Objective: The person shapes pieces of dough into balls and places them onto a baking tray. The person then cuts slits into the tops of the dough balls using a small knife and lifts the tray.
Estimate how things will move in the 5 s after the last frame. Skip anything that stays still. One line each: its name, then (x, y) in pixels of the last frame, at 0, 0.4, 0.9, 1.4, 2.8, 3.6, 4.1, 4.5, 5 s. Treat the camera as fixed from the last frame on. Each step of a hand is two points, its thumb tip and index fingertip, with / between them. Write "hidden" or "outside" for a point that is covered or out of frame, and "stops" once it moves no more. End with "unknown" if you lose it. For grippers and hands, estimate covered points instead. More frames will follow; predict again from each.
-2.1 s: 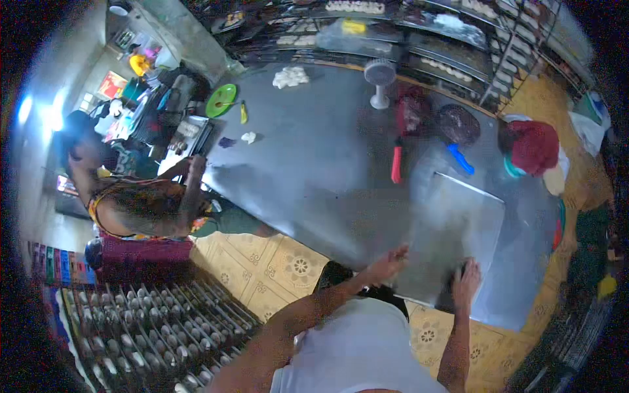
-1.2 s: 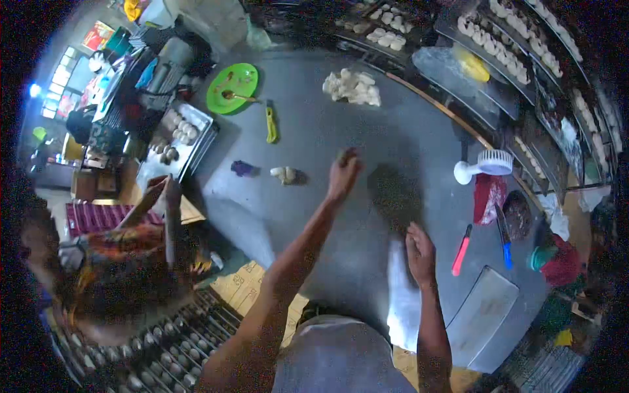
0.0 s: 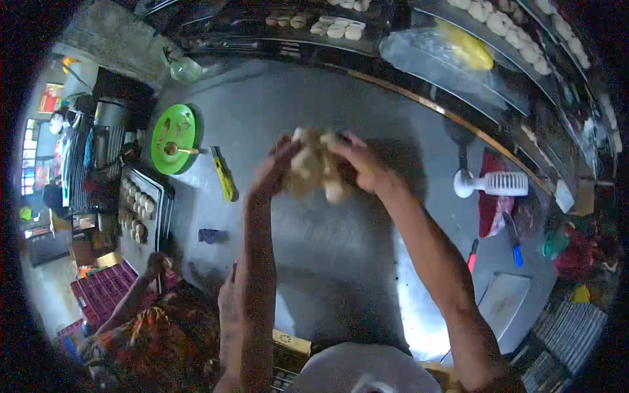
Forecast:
pile of dough pieces: (314, 165) (355, 286) stops
small dough ball: hidden hidden hidden (390, 350) (429, 331) (427, 325) (435, 327) (436, 324) (481, 311)
small red-handled knife: (473, 257) (473, 257) (451, 261) (453, 245) stops
left hand: (298, 149)/(300, 136) (334, 287)/(329, 274) (375, 323)/(376, 314) (401, 350)/(397, 346) (427, 349)/(431, 341) (428, 334)/(429, 331) (436, 339)/(440, 333) (434, 333)/(438, 325) (466, 325)/(468, 317)
right hand: (332, 166)/(329, 142) (401, 297)/(408, 283) (455, 279)/(465, 268) (482, 256)/(485, 250) (434, 343)/(436, 335) (437, 331)/(436, 327) (439, 337)/(439, 330) (442, 333)/(445, 325) (487, 317)/(488, 311)

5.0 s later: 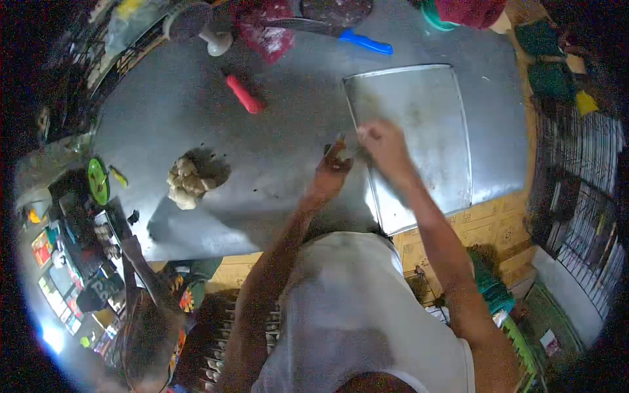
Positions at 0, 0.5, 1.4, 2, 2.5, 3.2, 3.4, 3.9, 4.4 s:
small dough ball: (364, 134) (379, 98) stops
small dough ball: hidden hidden (260, 196) (272, 175) (271, 185) (284, 180) (288, 179) (307, 178) (310, 178)
left hand: (346, 161)/(346, 151) (206, 189)/(198, 178) (258, 197)/(264, 191) (261, 179)/(271, 170) (274, 192)/(276, 185) (287, 184)/(289, 178) (288, 183)/(291, 176) (300, 185)/(303, 185) (301, 190)/(298, 176)
right hand: (364, 135)/(366, 127) (350, 125)/(353, 115) (271, 59)/(276, 56) (280, 169)/(277, 160) (272, 169)/(269, 157) (292, 180)/(292, 171) (293, 186)/(289, 171) (316, 175)/(313, 172) (316, 180)/(317, 168)

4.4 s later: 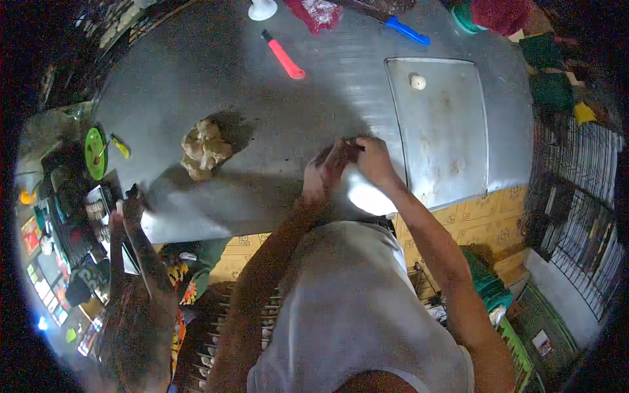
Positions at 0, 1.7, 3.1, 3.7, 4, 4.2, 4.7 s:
small dough ball: (351, 149) (421, 95) stops
small dough ball: hidden (243, 161) (327, 149) (338, 149) (344, 155) (349, 161) (348, 159)
left hand: (344, 159)/(344, 143) (236, 159)/(241, 155) (313, 149)/(324, 144) (335, 159)/(337, 152) (335, 166)/(339, 162) (345, 169)/(348, 161) (336, 155)/(335, 144)
right hand: (354, 153)/(355, 142) (341, 89)/(338, 83) (335, 145)/(331, 133) (342, 151)/(336, 143) (353, 161)/(349, 154) (348, 163)/(348, 157) (359, 158)/(358, 144)

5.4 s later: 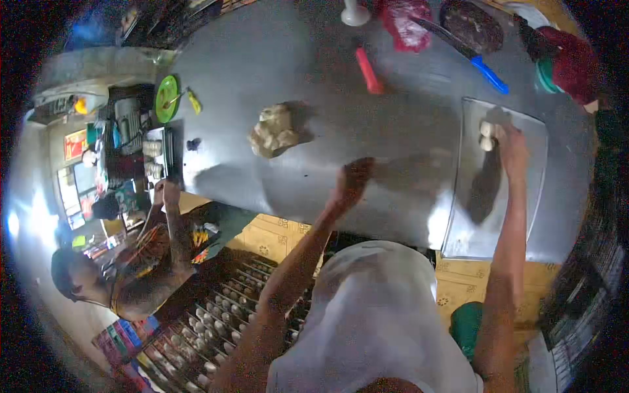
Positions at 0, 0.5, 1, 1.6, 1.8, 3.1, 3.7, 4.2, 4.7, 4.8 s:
small dough ball: hidden (328, 173) (345, 194) (362, 172) (358, 154) (399, 180) (405, 173) (500, 153) (499, 146) (499, 146)
left hand: (367, 170)/(370, 158) (332, 169)/(333, 162) (347, 196)/(348, 189) (364, 174)/(364, 174) (361, 158)/(365, 158) (392, 186)/(391, 183) (393, 178)/(393, 162) (424, 179)/(427, 166) (277, 122)/(275, 114) (276, 117)/(271, 110)
right hand: (498, 132)/(500, 128) (422, 153)/(418, 145) (416, 55)/(419, 51) (407, 55)/(413, 59) (391, 107)/(389, 113) (409, 185)/(407, 179) (412, 182)/(419, 169) (503, 155)/(503, 152) (473, 172)/(474, 165) (445, 174)/(445, 167)

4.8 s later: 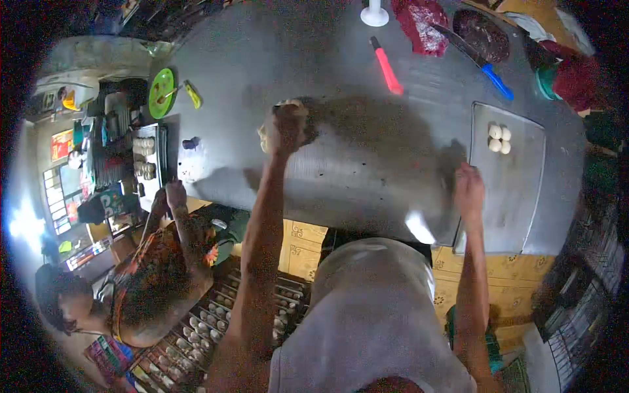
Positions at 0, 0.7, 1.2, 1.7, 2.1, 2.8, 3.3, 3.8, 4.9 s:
small dough ball: hidden (383, 208) (388, 144) (406, 154) (409, 169) (425, 179) (433, 176) (513, 136) (513, 138)
left hand: (290, 112)/(284, 104) (387, 210)/(382, 203) (384, 152)/(390, 151) (390, 152)/(404, 151) (408, 167)/(413, 164) (414, 188)/(418, 177) (429, 177)/(429, 161) (388, 162)/(395, 158) (359, 184)/(359, 170)
right hand: (463, 172)/(463, 165) (438, 59)/(439, 50) (416, 97)/(415, 101) (410, 164)/(410, 156) (415, 175)/(411, 165) (425, 178)/(426, 174) (443, 183)/(442, 170) (514, 134)/(514, 130) (442, 73)/(445, 65)

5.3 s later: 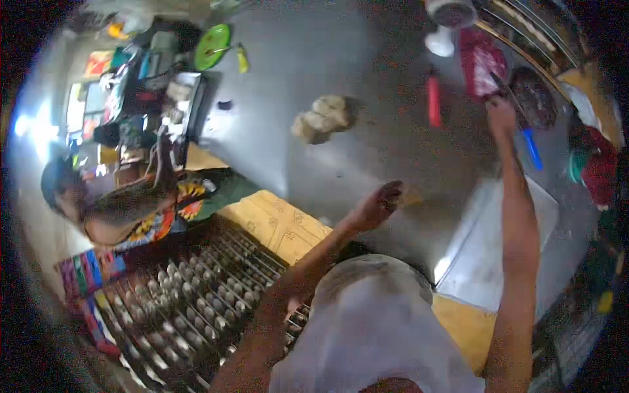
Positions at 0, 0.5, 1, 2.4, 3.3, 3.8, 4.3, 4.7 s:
small dough ball: (403, 196) (392, 209) (394, 188) (447, 232) (527, 226) (525, 216) stops
small dough piece: hidden hidden hidden (405, 195) (405, 195) (405, 192) (397, 204) (380, 202)
left hand: (393, 202)/(397, 186) (377, 229)/(377, 221) (381, 195)/(390, 189) (435, 234)/(444, 223) (513, 205)/(516, 194) (413, 190)/(418, 174) (391, 218)/(400, 209) (382, 211)/(385, 198)
right hand: (484, 104)/(485, 106) (400, 188)/(400, 185) (408, 200)/(404, 197) (445, 233)/(444, 228) (529, 227)/(531, 224) (490, 235)/(493, 229) (450, 177)/(452, 171) (473, 103)/(474, 101)

